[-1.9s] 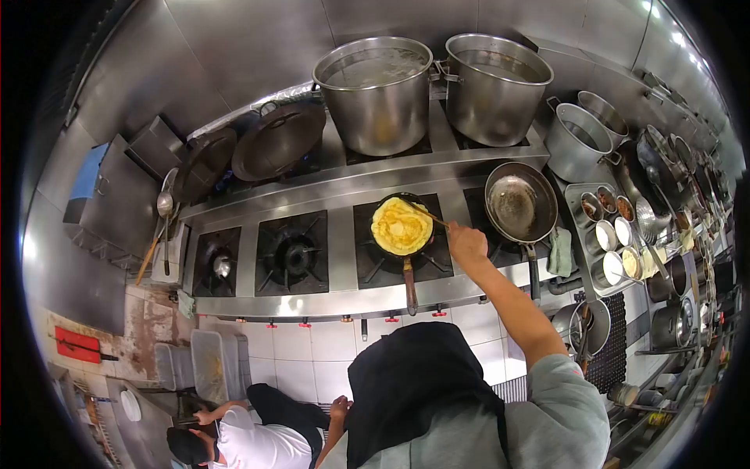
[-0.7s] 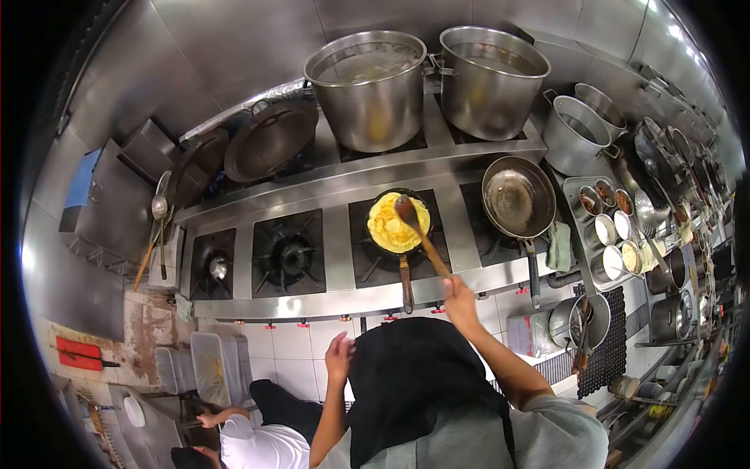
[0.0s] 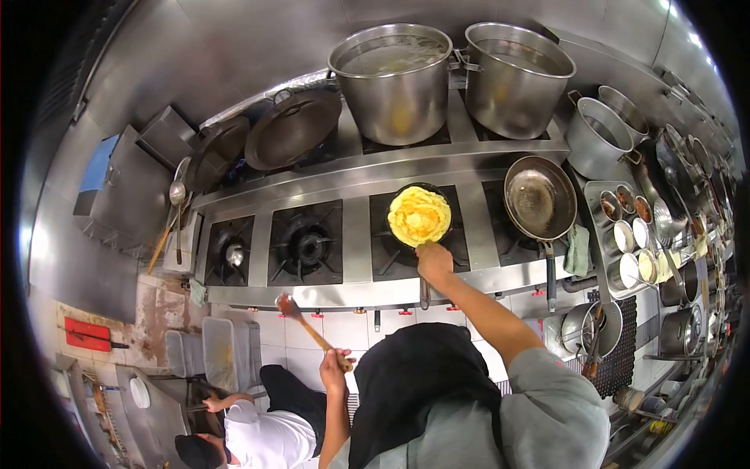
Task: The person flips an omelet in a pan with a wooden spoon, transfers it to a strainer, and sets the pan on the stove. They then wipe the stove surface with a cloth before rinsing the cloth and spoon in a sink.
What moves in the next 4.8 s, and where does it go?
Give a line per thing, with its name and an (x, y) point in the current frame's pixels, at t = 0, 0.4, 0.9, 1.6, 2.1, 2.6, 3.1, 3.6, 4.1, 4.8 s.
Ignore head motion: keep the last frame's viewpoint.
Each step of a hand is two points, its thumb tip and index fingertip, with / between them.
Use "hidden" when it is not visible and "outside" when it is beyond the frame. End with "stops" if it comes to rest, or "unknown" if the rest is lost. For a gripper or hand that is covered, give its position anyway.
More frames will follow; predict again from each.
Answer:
wooden spoon: (314, 334) (301, 366) (309, 334) (308, 324) (366, 293) (297, 344) (289, 341) (303, 333) (317, 335) (316, 330)
left hand: (330, 347)/(342, 350) (316, 378)/(329, 380) (323, 352)/(337, 358) (325, 347)/(338, 350) (383, 326)/(393, 327) (318, 358)/(328, 359) (308, 359)/(317, 361) (322, 353)/(331, 355) (335, 353)/(345, 355) (333, 351)/(343, 354)
right hand: (420, 253)/(420, 252) (417, 245)/(419, 245) (365, 432)/(370, 429) (461, 323)/(458, 320) (412, 331)/(408, 331) (411, 276)/(412, 284) (414, 284)/(415, 294) (418, 283)/(419, 294) (427, 277)/(429, 289) (419, 283)/(421, 296)

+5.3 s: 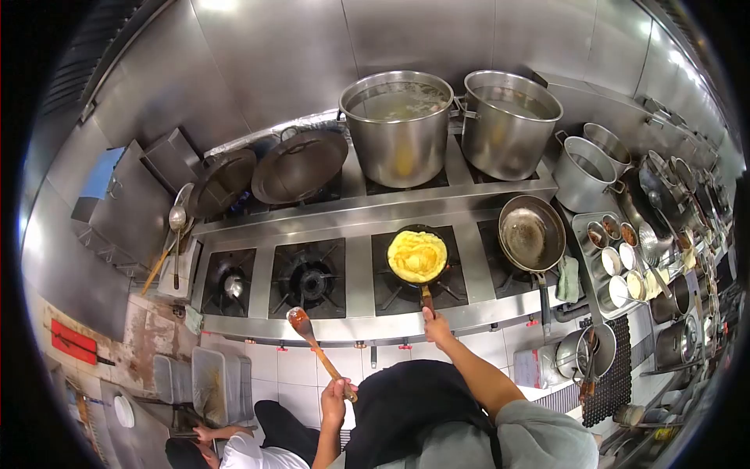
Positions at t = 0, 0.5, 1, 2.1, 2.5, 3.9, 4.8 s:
wooden spoon: (322, 356) (348, 341) (429, 292) (452, 272) (454, 276) (464, 279) (477, 279)
left hand: (340, 377)/(350, 380) (367, 367)/(376, 365) (400, 342)/(407, 331) (405, 342)/(401, 342) (404, 342)/(400, 342) (435, 309)/(430, 313) (439, 315)/(437, 318)
right hand: (423, 309)/(425, 317) (428, 323)/(441, 315) (436, 325)/(435, 331) (469, 291)/(471, 289) (471, 296)/(472, 294) (480, 300)/(480, 298) (488, 300)/(487, 299)

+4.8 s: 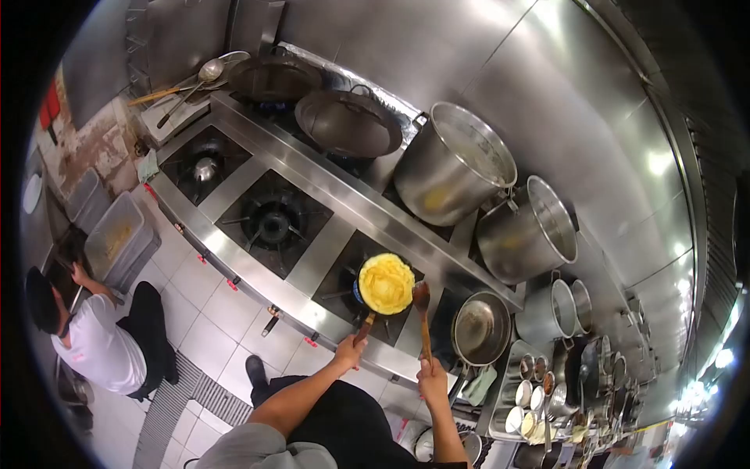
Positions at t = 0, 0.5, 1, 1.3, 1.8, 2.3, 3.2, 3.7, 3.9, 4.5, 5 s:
small black frying pan with wooden handle: (386, 285) (387, 283) (385, 286) (382, 286) (382, 285) (382, 278) (384, 283) (376, 295) (371, 302) (375, 296) (507, 85)
wooden spoon: (425, 334) (430, 311) (427, 306) (413, 307) (430, 318) (396, 328) (193, 323) (190, 294) (194, 300) (196, 327) (199, 295)
yellow omelet: (386, 284) (387, 281) (386, 285) (381, 284) (384, 283) (382, 277) (386, 281) (377, 293) (373, 301) (377, 294) (514, 78)
left hand: (366, 339)/(362, 340) (353, 349)/(344, 340) (362, 340)/(353, 335) (357, 340)/(351, 341) (365, 340)/(359, 345) (356, 333)/(349, 331) (197, 343)/(202, 350) (191, 313)/(195, 321) (198, 320)/(201, 328) (204, 351)/(209, 359) (205, 320)/(212, 324)
right hand: (423, 358)/(421, 356) (433, 333)/(436, 331) (431, 323)/(433, 323) (419, 323)/(420, 322) (432, 341)/(433, 340) (399, 353)/(393, 354) (362, 325)/(353, 336) (351, 335)/(339, 346) (345, 346)/(332, 358) (359, 344)/(350, 349) (481, 188)/(469, 192)

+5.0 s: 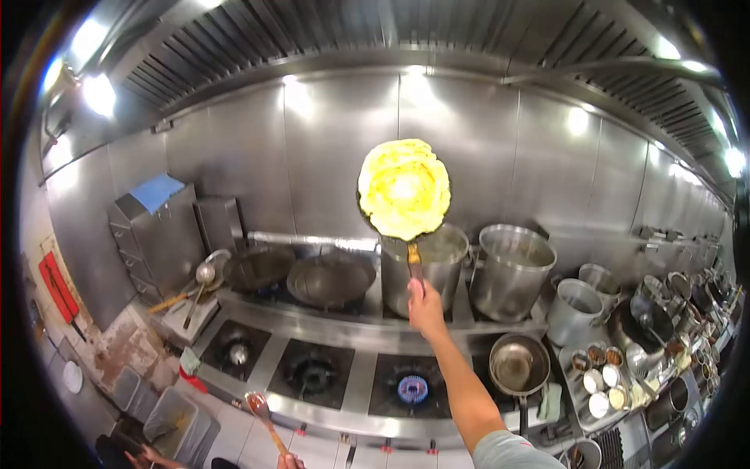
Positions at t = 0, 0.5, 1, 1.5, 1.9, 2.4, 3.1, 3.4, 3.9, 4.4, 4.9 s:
small black frying pan with wooden handle: (403, 197) (400, 272) (398, 355) (421, 398) (430, 284) (423, 393) (416, 389) stops
wooden spoon: (274, 435) (282, 454) (393, 405) (371, 425) (373, 409) (362, 434) (378, 418) (387, 417) (470, 367) (445, 359) (449, 346)
yellow omelet: (404, 189) (398, 263) (394, 345) (420, 391) (434, 264) (422, 391) (416, 387) stops
left hand: (285, 451)/(292, 453) (292, 467)/outside (390, 413)/(397, 418) (367, 438)/(373, 440) (370, 421)/(375, 423) (360, 447)/(366, 448) (381, 433)/(387, 432) (394, 432)/(398, 430) (407, 433)/(398, 427) (416, 437)/(414, 440) (419, 436)/(417, 440)
right hand: (414, 280)/(411, 286) (412, 317)/(408, 327) (440, 406)/(434, 417) (440, 447)/(435, 455) (447, 352)/(442, 357) (440, 437)/(434, 445) (418, 435)/(414, 441) (423, 434)/(428, 429) (481, 381)/(483, 381) (462, 361)/(460, 359) (468, 352)/(467, 350)

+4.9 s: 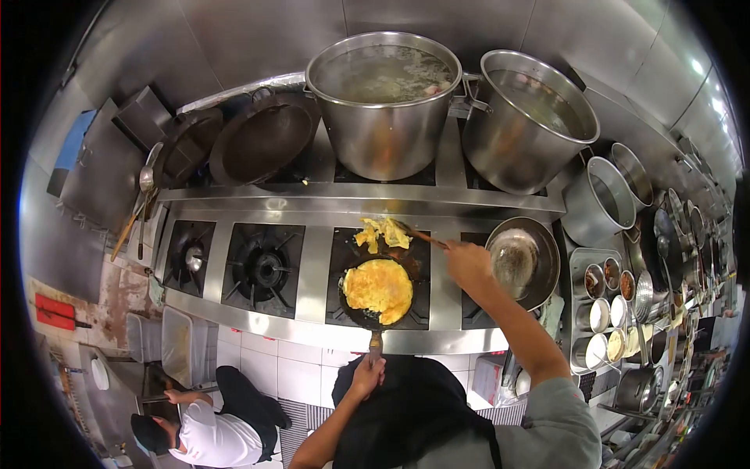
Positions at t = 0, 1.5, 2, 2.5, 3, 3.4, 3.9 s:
small black frying pan with wooden handle: (376, 293) (374, 292) (373, 291) (374, 290) (374, 285) (365, 276) (370, 244)
wooden spoon: (424, 237) (414, 236) (434, 267) (413, 253) (408, 251) (410, 248) (408, 267)
yellow omelet: (379, 290) (375, 288) (374, 288) (375, 288) (375, 283) (365, 272) (370, 241)
torn chunk of omelet: (393, 232) (389, 229) (397, 223) (396, 220) (388, 219) (388, 212) hidden
left hand: (384, 358)/(382, 360) (374, 356)/(373, 358) (372, 354)/(370, 356) (371, 354)/(370, 356) (365, 348)/(365, 351) (360, 338)/(359, 342) (365, 305)/(363, 310)
right hand: (453, 252)/(451, 245) (444, 244)/(442, 239) (449, 280)/(447, 283) (422, 266)/(419, 270) (420, 265)/(418, 267) (424, 265)/(421, 269) (428, 279)/(428, 274)

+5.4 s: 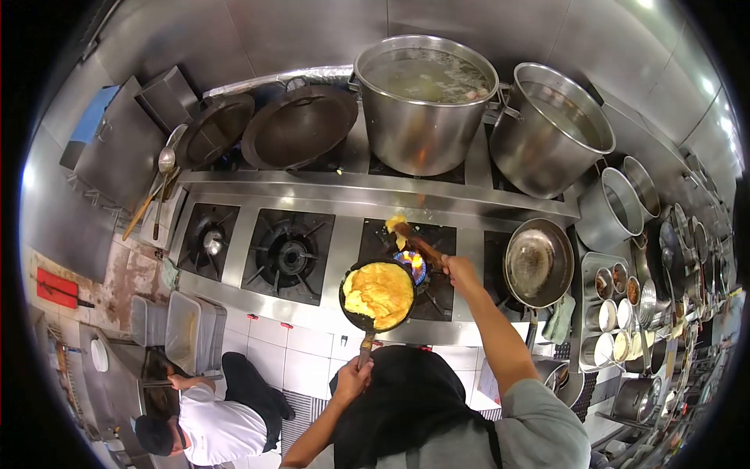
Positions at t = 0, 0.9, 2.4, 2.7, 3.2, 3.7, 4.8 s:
small black frying pan with wooden handle: (377, 297) (387, 282) (410, 278) (402, 287) (311, 300) (315, 306) (398, 277)
wooden spoon: (425, 249) (425, 240) (461, 283) (491, 234) (407, 286) (401, 266) (452, 360)
yellow omelet: (379, 294) (387, 280) (410, 276) (402, 286) (311, 298) (315, 303) (398, 276)
left hand: (371, 361)/(372, 363) (373, 345)/(376, 348) (407, 340)/(403, 339) (391, 352)/(385, 345) (322, 371)/(323, 368) (315, 374)/(317, 371) (384, 337)/(382, 338)
right hand: (442, 254)/(441, 264) (436, 249)/(433, 254) (496, 333)/(498, 319) (524, 300)/(526, 290) (426, 321)/(431, 317) (415, 279)/(421, 280) (452, 399)/(437, 422)

